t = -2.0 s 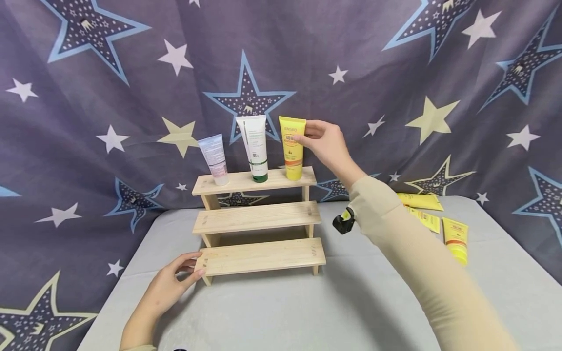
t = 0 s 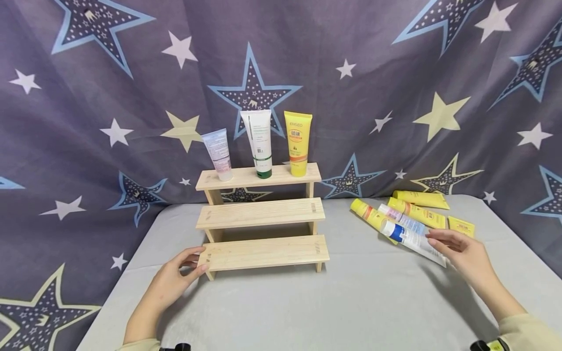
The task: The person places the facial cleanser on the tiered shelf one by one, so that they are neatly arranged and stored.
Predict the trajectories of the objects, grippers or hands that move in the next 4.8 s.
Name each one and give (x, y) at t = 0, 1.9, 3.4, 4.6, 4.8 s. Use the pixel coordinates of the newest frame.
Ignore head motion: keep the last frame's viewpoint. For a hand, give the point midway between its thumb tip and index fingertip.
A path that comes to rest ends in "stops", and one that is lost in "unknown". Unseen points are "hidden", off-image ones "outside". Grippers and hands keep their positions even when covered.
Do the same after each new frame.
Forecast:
white tube with blue band: (413, 241) (411, 240) (401, 235) (358, 211) (345, 208)
right hand: (421, 236) (409, 245) (402, 232) (363, 203) (351, 200)

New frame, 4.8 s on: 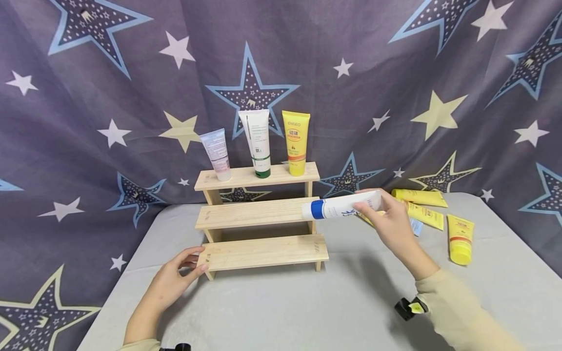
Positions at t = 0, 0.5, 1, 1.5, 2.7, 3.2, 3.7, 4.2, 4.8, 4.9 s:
white tube with blue band: (342, 206) (312, 200) (287, 198) (268, 193) (240, 192) (230, 189) (223, 190) stops
right hand: (349, 199) (318, 193) (294, 191) (272, 184) (236, 176) (222, 171) (213, 172) (215, 175) (247, 176) (256, 178)

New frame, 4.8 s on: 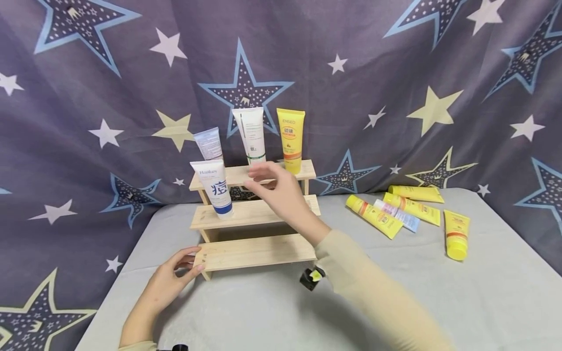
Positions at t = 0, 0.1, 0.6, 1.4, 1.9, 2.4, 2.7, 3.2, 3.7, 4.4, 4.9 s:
yellow cleanser tube: (457, 235) (457, 235) (457, 235) (457, 235) (457, 235) (457, 235) (457, 235) (456, 236) (456, 235) (455, 230) (437, 224)
right hand: (242, 175) (251, 177) (311, 189) (397, 205) (433, 220) (452, 227) (456, 228) (456, 226) (454, 226) (452, 223) (435, 219)

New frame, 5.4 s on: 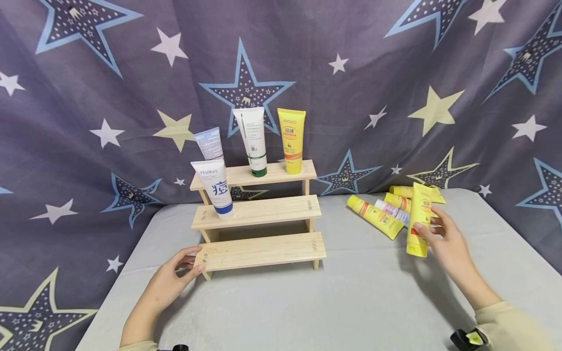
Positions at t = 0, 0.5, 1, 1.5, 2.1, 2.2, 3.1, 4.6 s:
yellow cleanser tube: (420, 220) (394, 216) (360, 211) (326, 205) (295, 192) (289, 191) (266, 182) (259, 183)
right hand: (416, 213) (390, 209) (356, 205) (322, 199) (292, 187) (287, 185) (263, 178) (256, 185)

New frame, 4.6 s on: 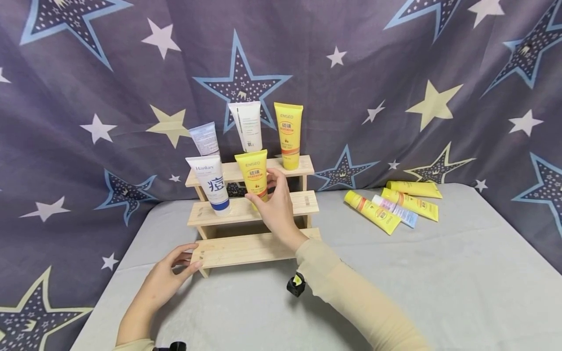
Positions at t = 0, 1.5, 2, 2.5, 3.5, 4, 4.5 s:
right hand: (252, 181) (320, 201) (347, 207) (370, 207) (377, 215) (374, 216) (372, 216)

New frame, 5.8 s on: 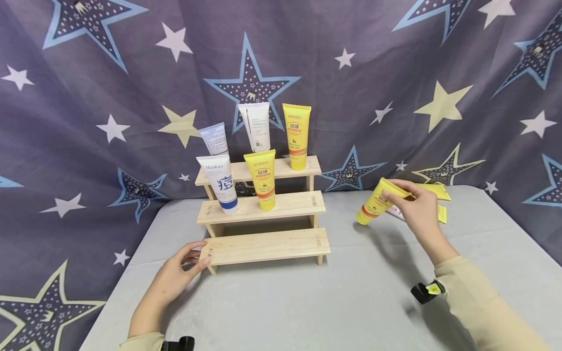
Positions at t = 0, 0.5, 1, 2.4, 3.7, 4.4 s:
yellow cleanser tube: (380, 201) (373, 192) (352, 184) (307, 181) (302, 180) (302, 180)
right hand: (379, 185) (371, 173) (348, 163) (298, 161) (319, 179) (376, 196)

